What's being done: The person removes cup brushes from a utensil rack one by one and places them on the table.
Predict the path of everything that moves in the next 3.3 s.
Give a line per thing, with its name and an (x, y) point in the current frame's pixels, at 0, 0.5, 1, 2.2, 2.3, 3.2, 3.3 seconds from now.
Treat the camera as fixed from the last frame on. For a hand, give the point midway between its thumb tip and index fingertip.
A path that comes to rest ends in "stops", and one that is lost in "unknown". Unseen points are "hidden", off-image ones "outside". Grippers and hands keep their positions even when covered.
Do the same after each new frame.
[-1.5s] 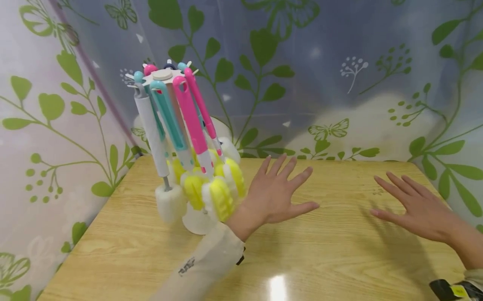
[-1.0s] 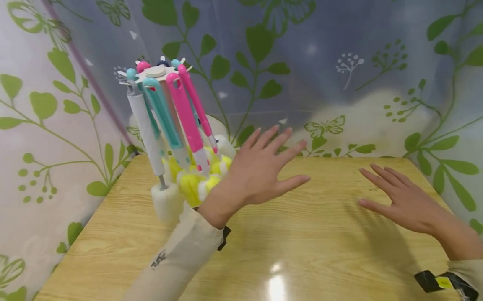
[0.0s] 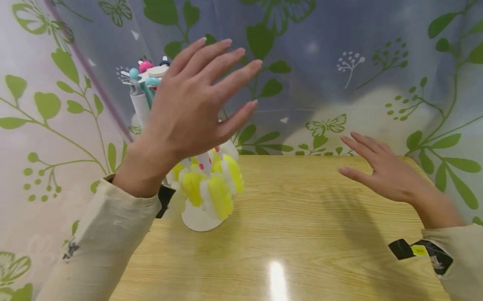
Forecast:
white rotating brush rack with hanging brushes: (183, 159) (183, 159) (174, 149) (168, 143) (170, 142) (176, 143) (176, 143)
pink-handled yellow sponge brush: (218, 150) (218, 150) (218, 150) (218, 150) (218, 150) (207, 134) (207, 134)
left hand: (255, 87) (194, 59) (182, 76) (177, 77) (177, 77) (170, 85) (170, 85)

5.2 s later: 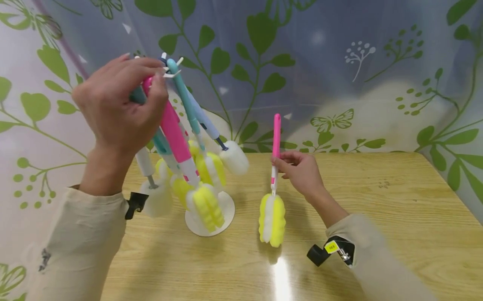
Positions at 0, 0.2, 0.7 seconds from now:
pink-handled yellow sponge brush: (274, 178) (271, 192) (261, 212)
right hand: (272, 159) (269, 170) (259, 188)

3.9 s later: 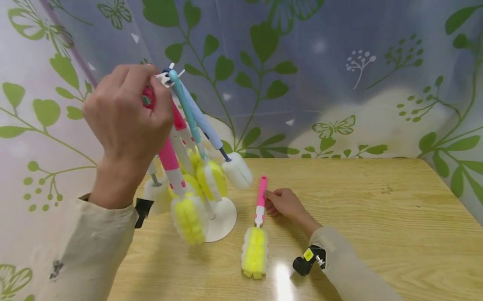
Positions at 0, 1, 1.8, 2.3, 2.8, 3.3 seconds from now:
light teal-handled yellow sponge brush: (198, 143) (199, 142) (198, 141) (198, 142) (209, 136) (234, 138)
pale blue-handled white sponge brush: (214, 139) (213, 138) (202, 122) (200, 123) (199, 119) (199, 133)
right hand: (265, 196) (227, 146) (199, 138) (198, 140) (211, 134) (235, 133)

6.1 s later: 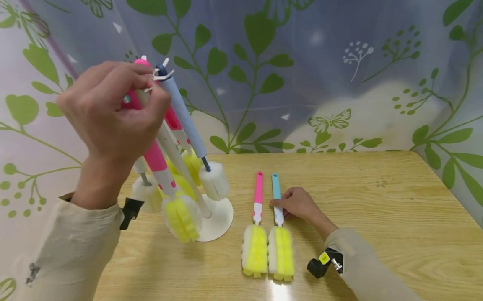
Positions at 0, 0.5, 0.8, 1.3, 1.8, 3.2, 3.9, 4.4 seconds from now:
pale blue-handled white sponge brush: (195, 138) (194, 139) (194, 139) (192, 141) (192, 143) (190, 142) (189, 143) (205, 135)
left hand: (149, 92) (146, 93) (145, 93) (143, 90) (146, 86) (142, 81) stops
right hand: (276, 201) (276, 199) (281, 195) (278, 180) (265, 161) (198, 145) (194, 148) (208, 140)

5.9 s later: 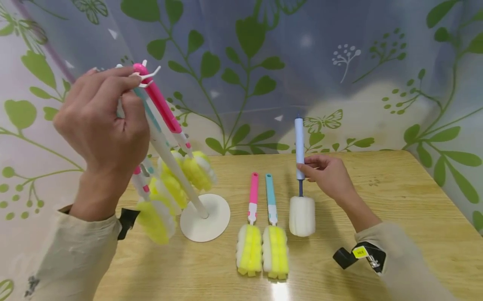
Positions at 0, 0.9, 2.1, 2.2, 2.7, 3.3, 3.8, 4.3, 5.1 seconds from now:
pale blue-handled white sponge brush: (300, 177) (298, 214) (294, 221) (294, 221) (297, 222) stops
pink-handled yellow sponge brush: (179, 133) (178, 133) (179, 133) (179, 133) (179, 133) (181, 134) (183, 135) (184, 137) (182, 142)
left hand: (136, 91) (135, 93) (135, 94) (135, 93) (135, 91) (135, 88) (134, 87) (132, 88) (118, 94)
right hand: (297, 164) (294, 199) (290, 207) (290, 207) (295, 202) (297, 188) (285, 179) (265, 170) (231, 149)

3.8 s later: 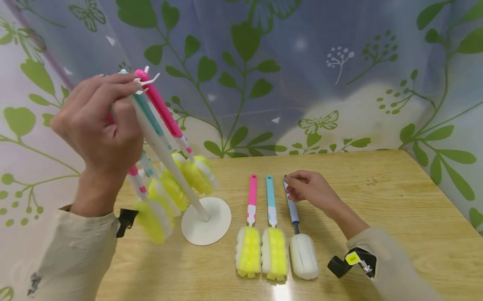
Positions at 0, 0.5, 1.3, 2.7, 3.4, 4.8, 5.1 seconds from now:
pink-handled yellow sponge brush: (180, 138) (181, 139) (180, 145) (181, 144) (200, 134) (328, 194) (326, 210)
left hand: (132, 92) (129, 93) (117, 99) (126, 89) (126, 93) stops
right hand: (283, 180) (263, 171) (229, 151) (182, 143) (201, 131) (319, 174) (317, 188)

